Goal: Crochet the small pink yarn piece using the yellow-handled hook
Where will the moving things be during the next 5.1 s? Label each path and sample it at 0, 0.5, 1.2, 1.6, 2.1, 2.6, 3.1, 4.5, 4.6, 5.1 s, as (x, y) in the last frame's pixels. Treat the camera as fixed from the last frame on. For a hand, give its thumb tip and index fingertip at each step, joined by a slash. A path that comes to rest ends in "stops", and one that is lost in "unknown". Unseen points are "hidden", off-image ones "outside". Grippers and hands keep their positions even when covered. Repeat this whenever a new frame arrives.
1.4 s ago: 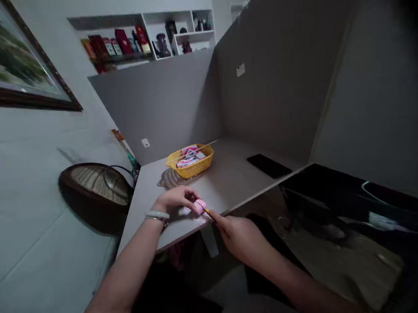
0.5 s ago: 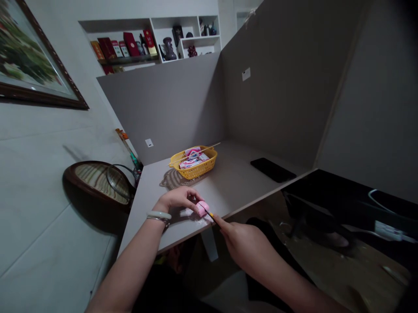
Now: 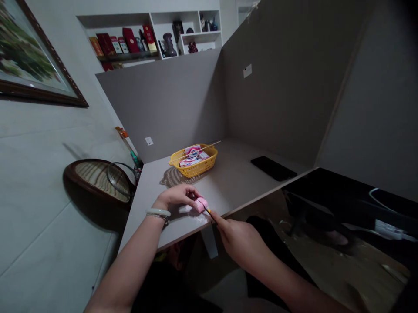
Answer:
yellow-handled hook: (210, 211) (208, 209) (217, 217) (215, 216) (216, 218) (216, 216) (214, 214) (208, 210) stops
right hand: (226, 229)/(212, 212) (225, 228)/(211, 211) (233, 235)/(216, 215) (232, 235)/(215, 215) (233, 237)/(215, 216) (232, 235)/(215, 215) (230, 233)/(213, 213) (223, 225)/(210, 210) (227, 229)/(212, 212) (226, 227)/(211, 211)

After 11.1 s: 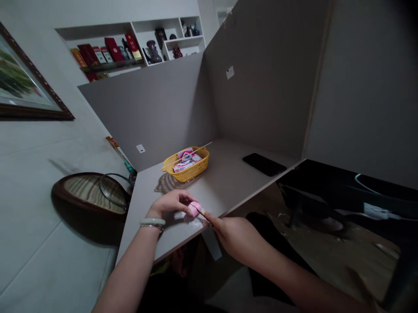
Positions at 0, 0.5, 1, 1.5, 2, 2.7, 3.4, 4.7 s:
yellow-handled hook: (203, 213) (208, 215) (211, 218) (211, 217) (209, 215) (206, 214) (207, 212) (213, 217)
right hand: (220, 227)/(205, 212) (223, 230)/(207, 215) (227, 231)/(210, 216) (226, 229)/(210, 216) (224, 229)/(209, 214) (221, 226)/(206, 213) (222, 226)/(207, 212) (229, 231)/(213, 215)

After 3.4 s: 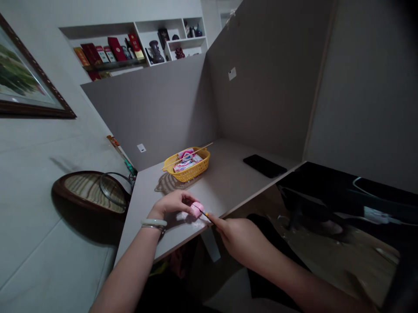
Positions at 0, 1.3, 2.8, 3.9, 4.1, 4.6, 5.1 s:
yellow-handled hook: (207, 214) (213, 219) (215, 218) (204, 209) (210, 215) (213, 218) (215, 221)
right hand: (222, 228)/(207, 214) (229, 233)/(213, 217) (231, 230)/(214, 217) (218, 222)/(205, 209) (225, 228)/(210, 214) (231, 233)/(214, 219) (231, 234)/(214, 219)

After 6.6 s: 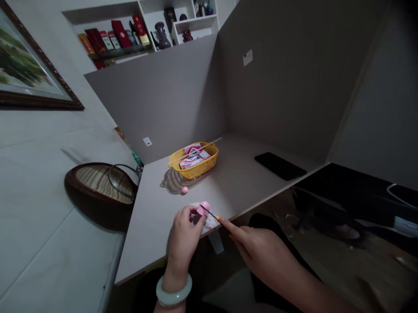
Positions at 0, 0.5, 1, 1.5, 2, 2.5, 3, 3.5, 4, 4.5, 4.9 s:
yellow-handled hook: (217, 217) (226, 221) (223, 223) (217, 221) (214, 218) (212, 218) stops
left hand: (203, 214)/(200, 211) (205, 214)/(201, 212) (204, 214)/(201, 214) stops
right hand: (240, 237)/(219, 219) (251, 244)/(228, 224) (249, 244)/(226, 224) (238, 237)/(218, 221) (235, 234)/(214, 217) (234, 235)/(213, 217) (232, 231)/(212, 216) (232, 231)/(212, 215) (232, 233)/(211, 216) (234, 237)/(212, 219) (232, 236)/(209, 213)

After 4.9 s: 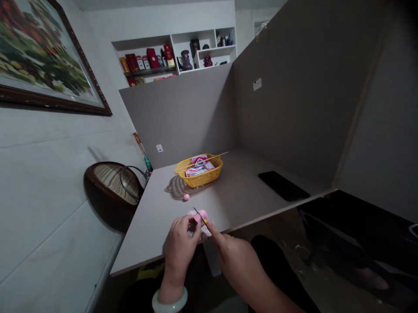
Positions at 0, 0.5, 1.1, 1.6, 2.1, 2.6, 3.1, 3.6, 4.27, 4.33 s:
yellow-handled hook: (206, 223) (212, 231) (211, 229) (208, 224) (206, 221) (205, 221) (205, 222) (208, 225) stops
right hand: (226, 246)/(206, 219) (231, 255)/(213, 232) (230, 252)/(211, 229) (229, 249)/(210, 226) (226, 246)/(208, 224) (226, 245)/(209, 224) (228, 248)/(208, 225) (229, 251)/(209, 226) stops

